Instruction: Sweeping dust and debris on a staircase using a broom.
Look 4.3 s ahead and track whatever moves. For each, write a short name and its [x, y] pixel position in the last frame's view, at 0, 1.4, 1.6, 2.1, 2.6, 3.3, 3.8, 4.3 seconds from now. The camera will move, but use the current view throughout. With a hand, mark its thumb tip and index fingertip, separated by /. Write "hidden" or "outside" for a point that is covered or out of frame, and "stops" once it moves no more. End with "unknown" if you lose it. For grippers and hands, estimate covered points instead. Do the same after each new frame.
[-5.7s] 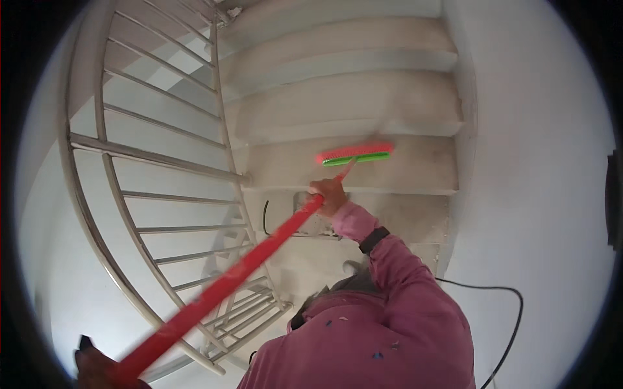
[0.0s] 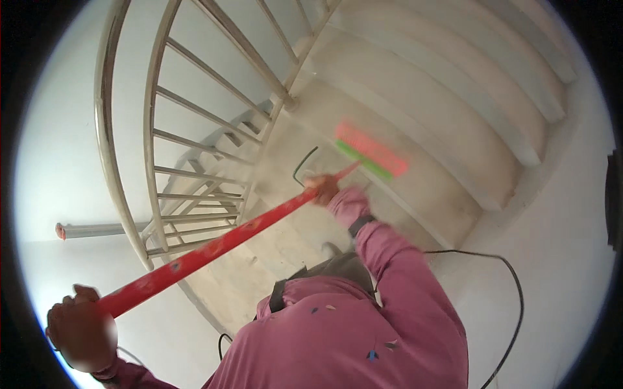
red broom with pink and green head: [300, 200] [312, 228] [323, 216] [275, 198] [384, 132] [455, 242] [455, 235] [457, 245]
dusty dustpan with long green-tipped handle: [319, 206] [319, 206] [319, 206] [319, 206] [319, 206] [327, 190] [303, 203] [293, 227]
left hand: [70, 292]/[68, 293] [63, 285]/[58, 285] [99, 265]/[102, 274] [90, 258]/[85, 255] [112, 146]/[102, 125] [315, 162]/[314, 165] [244, 217]/[246, 226] [253, 236]/[251, 243]
right hand: [305, 188]/[315, 188] [319, 211]/[330, 212] [339, 204]/[347, 205] [333, 182]/[342, 185] [355, 153]/[366, 160] [471, 235]/[473, 247] [476, 234]/[478, 241] [491, 250]/[487, 265]

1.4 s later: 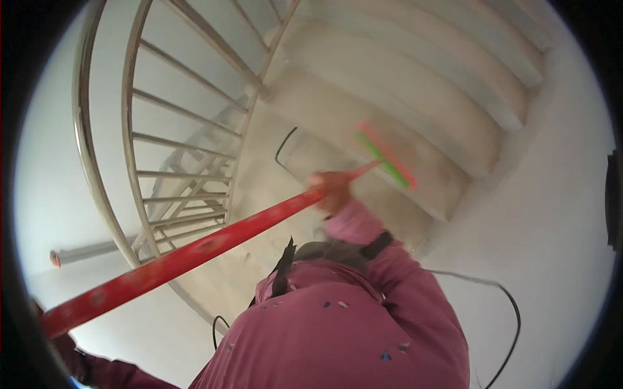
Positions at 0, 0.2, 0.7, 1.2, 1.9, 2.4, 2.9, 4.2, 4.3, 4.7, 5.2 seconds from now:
red broom with pink and green head: [304, 200] [314, 188] [262, 175] [367, 100] [451, 207] [449, 199] [453, 210] [255, 235] [236, 284] [294, 303] [352, 250]
dusty dustpan with long green-tipped handle: [308, 185] [308, 185] [308, 185] [308, 185] [314, 170] [292, 186] [284, 213] [294, 204] stops
left hand: [57, 293]/[52, 295] [90, 267]/[94, 277] [81, 261]/[75, 258] [95, 140]/[84, 120] [300, 142]/[300, 145] [234, 205]/[236, 215] [245, 225]/[244, 232] [152, 328]/[133, 289] [152, 344]/[150, 329] [146, 341]/[151, 334] [232, 245]/[228, 240]
right hand: [309, 187]/[320, 188] [328, 180]/[337, 181] [320, 159]/[330, 162] [340, 124]/[351, 130] [465, 198]/[469, 210] [471, 196]/[473, 204] [489, 211]/[486, 227] [265, 231]/[271, 231] [249, 243]/[255, 243] [305, 260]/[310, 264] [362, 218]/[366, 221]

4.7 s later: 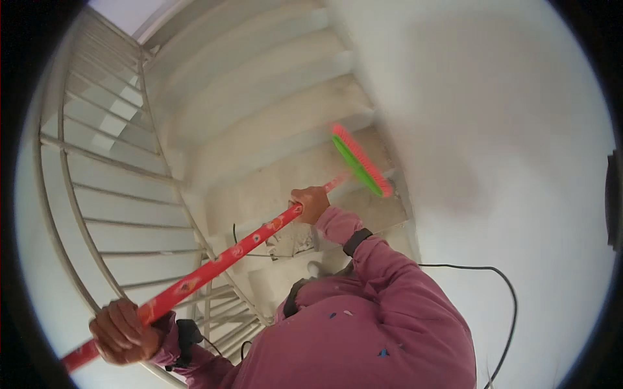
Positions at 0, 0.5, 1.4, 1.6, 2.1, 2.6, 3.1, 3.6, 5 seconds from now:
red broom with pink and green head: [285, 218] [298, 141] [308, 134] [282, 143] [286, 134] [308, 126] [292, 148] [288, 162] [257, 186]
left hand: [96, 342]/[115, 347] [146, 121]/[148, 136] [173, 101]/[172, 119] [134, 105]/[133, 121] [123, 90]/[120, 109] [156, 80]/[148, 103] [124, 145]/[126, 166] [92, 173]/[100, 196] [134, 217]/[139, 230]
right hand: [290, 209]/[296, 207] [314, 153]/[319, 152] [313, 152]/[321, 151] [294, 161]/[302, 159] [299, 156]/[309, 154] [316, 156]/[324, 154] [314, 170]/[322, 166] [300, 184]/[308, 181] [278, 200]/[281, 195]

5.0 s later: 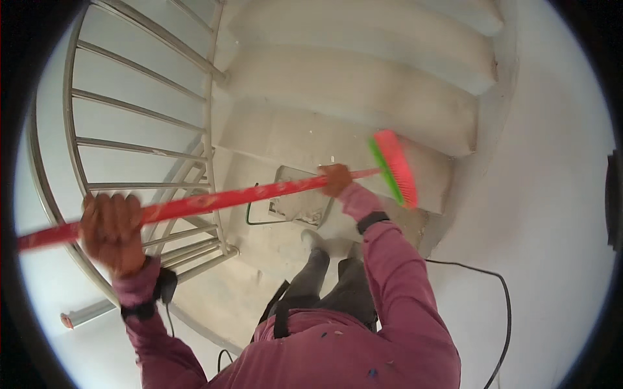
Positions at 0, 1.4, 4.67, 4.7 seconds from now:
red broom with pink and green head: [310, 184] [279, 246] [148, 219] [151, 215]
left hand: [89, 200]/[97, 223] [194, 385]/outside [98, 309]/[106, 314] [102, 306]/[110, 310]
right hand: [317, 183]/[324, 179] [291, 237]/[296, 227] [189, 201]/[189, 195] [190, 198]/[190, 192]

